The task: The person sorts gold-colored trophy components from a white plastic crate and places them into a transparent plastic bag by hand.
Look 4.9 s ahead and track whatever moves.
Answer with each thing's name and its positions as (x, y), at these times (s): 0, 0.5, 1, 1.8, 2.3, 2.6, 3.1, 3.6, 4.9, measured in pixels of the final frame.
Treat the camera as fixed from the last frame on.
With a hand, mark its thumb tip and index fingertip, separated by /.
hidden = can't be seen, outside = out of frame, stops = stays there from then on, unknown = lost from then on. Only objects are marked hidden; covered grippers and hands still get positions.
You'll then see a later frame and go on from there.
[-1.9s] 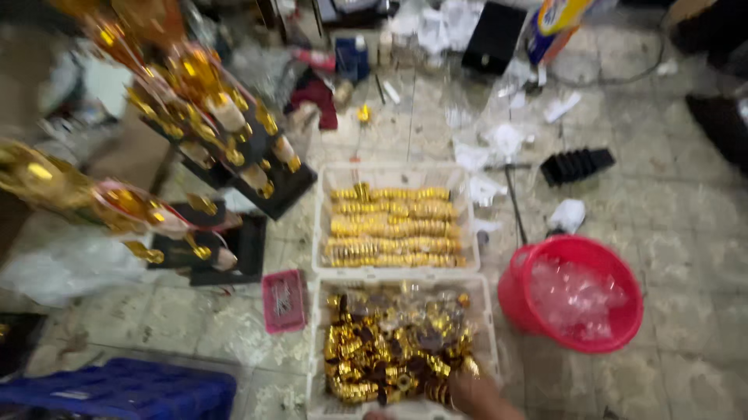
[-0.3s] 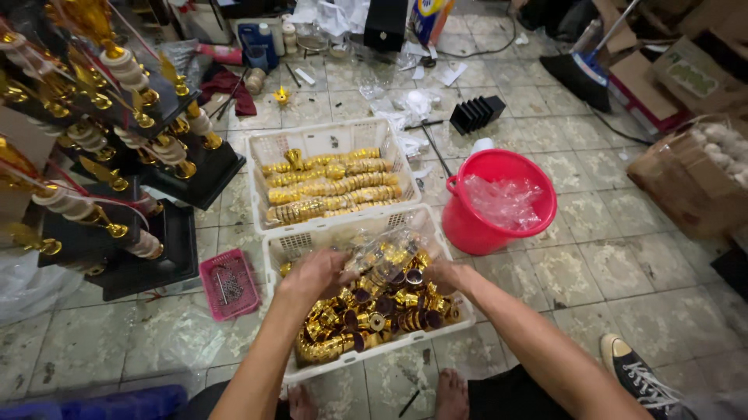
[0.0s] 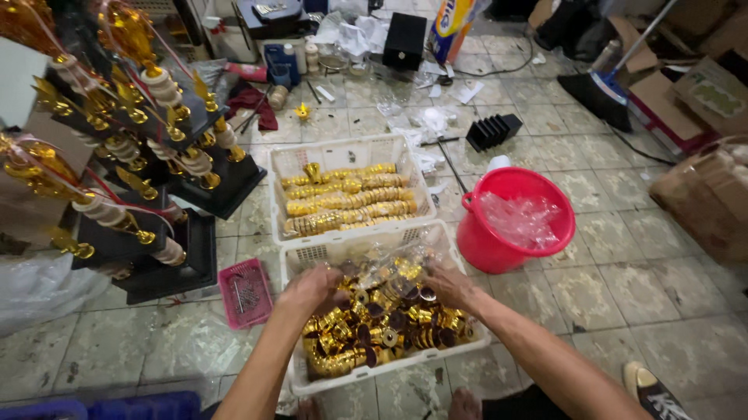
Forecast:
transparent plastic bag: (388, 268) (386, 281) (388, 289) (392, 276) (389, 272) (386, 273) (380, 252) (390, 266) (397, 269)
left hand: (347, 300)/(338, 295) (352, 309)/(348, 306) (353, 305)/(347, 306) (375, 308)/(371, 269) (379, 287)/(372, 259) (375, 286)/(368, 254) (359, 259)/(354, 247) (374, 288)/(371, 262) (356, 292)/(355, 261)
right hand: (434, 295)/(418, 279) (427, 288)/(415, 264) (429, 293)/(426, 290) (411, 264)/(404, 256) (414, 262)/(408, 254) (426, 274)/(412, 254) (427, 266)/(432, 261) (441, 310)/(439, 313) (471, 266)/(450, 235)

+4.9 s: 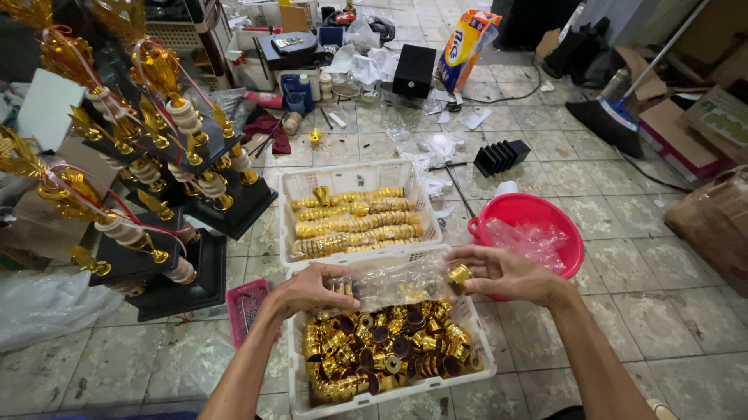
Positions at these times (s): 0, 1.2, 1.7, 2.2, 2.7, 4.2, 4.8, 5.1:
transparent plastic bag: (392, 283) (387, 280) (381, 280) (387, 282) (391, 288) (383, 300) stops
gold trophy cap: (458, 275) (437, 256) (421, 256) (404, 278) (390, 290) (377, 298) (371, 294) (372, 293)
left hand: (356, 307)/(357, 280) (365, 301)/(360, 276) (364, 302)/(361, 281) (362, 299)/(367, 281) (375, 308)/(381, 286) (369, 304)/(378, 290) (385, 293)/(389, 292) (381, 295)/(381, 290)
right hand: (463, 286)/(445, 256) (445, 254)/(439, 260) (429, 263)/(427, 264) (435, 275)/(425, 278) (420, 279)/(414, 285) (396, 310)/(404, 314) (391, 312)/(400, 331) (391, 302)/(390, 296)

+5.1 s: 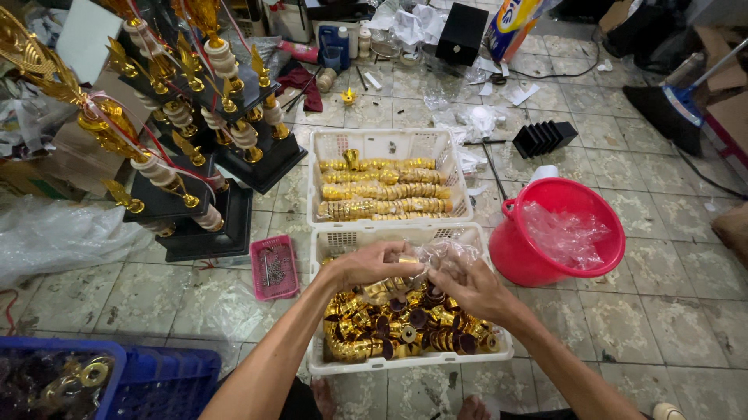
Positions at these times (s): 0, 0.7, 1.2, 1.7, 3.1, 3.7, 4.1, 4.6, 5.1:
transparent plastic bag: (421, 266) (416, 270) (415, 271) (411, 262) (412, 274) (409, 283) (407, 280) (407, 291) (412, 296)
gold trophy cap: hidden hidden hidden hidden (378, 322) (473, 283) (458, 277) (460, 290) (464, 296)
left hand: (419, 266)/(415, 261) (413, 284)/(412, 269) (411, 282)/(409, 261) (402, 276)/(400, 265) (394, 291)/(392, 266) (384, 295)/(388, 266) (385, 299)/(391, 271) (382, 300)/(396, 271) (385, 305)/(396, 275)
right hand: (429, 274)/(425, 268) (427, 284)/(424, 276) (426, 286)/(423, 270) (449, 268)/(443, 266) (378, 330)/(382, 320) (482, 284)/(472, 266) (472, 281)/(475, 252) (474, 295)/(451, 288) (459, 304)/(456, 294)

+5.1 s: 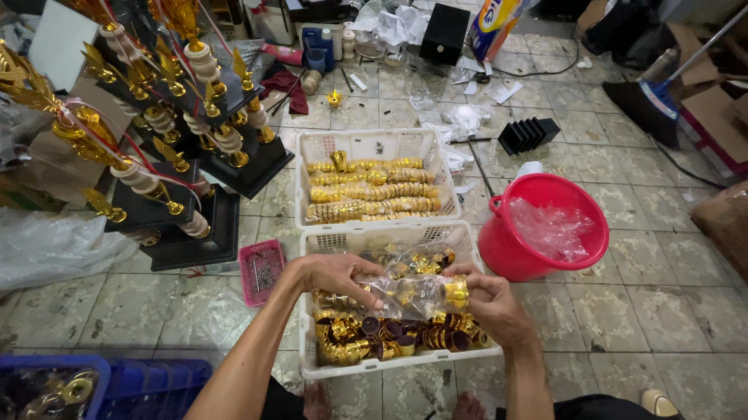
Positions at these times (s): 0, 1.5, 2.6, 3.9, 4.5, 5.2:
transparent plastic bag: (404, 294) (404, 282) (401, 302) (399, 301) (398, 280) (398, 272)
gold trophy cap: (456, 292) (437, 277) (398, 295) hidden hidden hidden
left hand: (378, 304)/(389, 274) (385, 299)/(393, 269) (394, 306)/(412, 288) (399, 304)/(409, 300) (388, 286)/(391, 266) (386, 288)/(390, 263)
right hand: (452, 300)/(448, 290) (455, 288)/(443, 275) (422, 315)/(420, 315) (435, 309)/(423, 310) (487, 262)/(474, 263) (361, 334)/(374, 337)

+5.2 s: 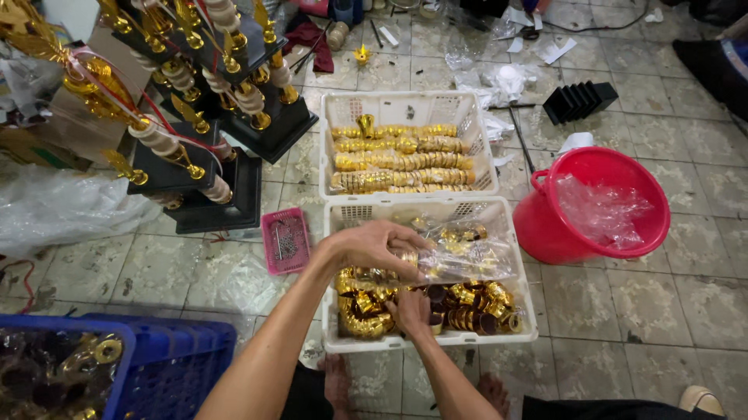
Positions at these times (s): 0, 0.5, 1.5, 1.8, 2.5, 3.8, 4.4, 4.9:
transparent plastic bag: (438, 258) (444, 260) (465, 269) (467, 271) (455, 257) (454, 281) (446, 267) (433, 244)
gold trophy cap: hidden (521, 263) (521, 264) (501, 274) (487, 253) (451, 281) hidden hidden
left hand: (426, 277)/(428, 245) (416, 275)/(427, 249) (439, 287)/(451, 252) (430, 287)/(443, 257) (434, 274)/(439, 244) (450, 289)/(460, 268) (451, 290)/(451, 271) (432, 254)/(429, 242)
right hand: (385, 308)/(398, 312) (535, 264)/(515, 245) (504, 277)/(494, 262) (512, 273)/(516, 286) (532, 272)/(523, 255) (482, 291)/(475, 283) (508, 272)/(500, 284) (452, 288)/(444, 281)

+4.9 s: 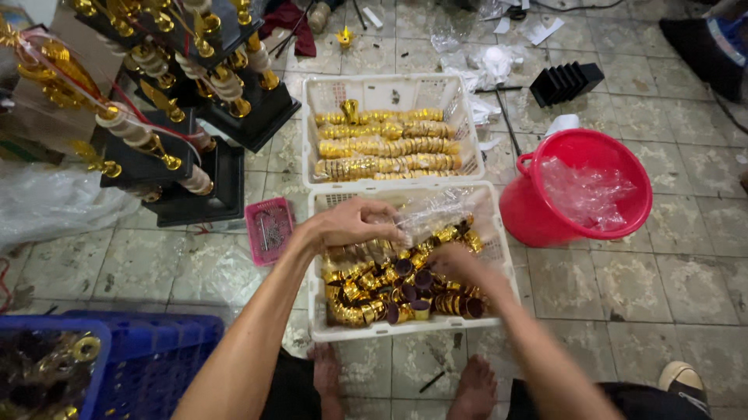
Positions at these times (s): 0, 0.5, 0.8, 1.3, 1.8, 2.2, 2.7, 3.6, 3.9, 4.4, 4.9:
transparent plastic bag: (409, 228) (415, 229) (416, 239) (418, 256) (421, 265) (416, 272) (421, 255) (415, 252) (414, 250) (413, 247) (419, 251)
gold trophy cap: hidden hidden (486, 229) (475, 254) (485, 248) (469, 262) (474, 231) (466, 227) (455, 227) (463, 221) (464, 229)
left hand: (407, 238)/(406, 226) (411, 245)/(405, 230) (407, 255)/(403, 232) (409, 263)/(415, 239) (413, 265)/(428, 240) (420, 264)/(430, 238) (424, 266)/(433, 234) (421, 259)/(423, 235) (423, 247)/(425, 225) (416, 242)/(422, 227) (410, 252)/(438, 241)
right hand: (435, 272)/(427, 265) (410, 254)/(415, 255) (503, 237)/(499, 237) (487, 257)/(474, 266) (486, 256)/(472, 246) (481, 264)/(464, 260) (474, 246)/(477, 245) (471, 252)/(469, 244) (476, 243)/(470, 242) (471, 231)/(475, 240) (486, 239)/(475, 239)

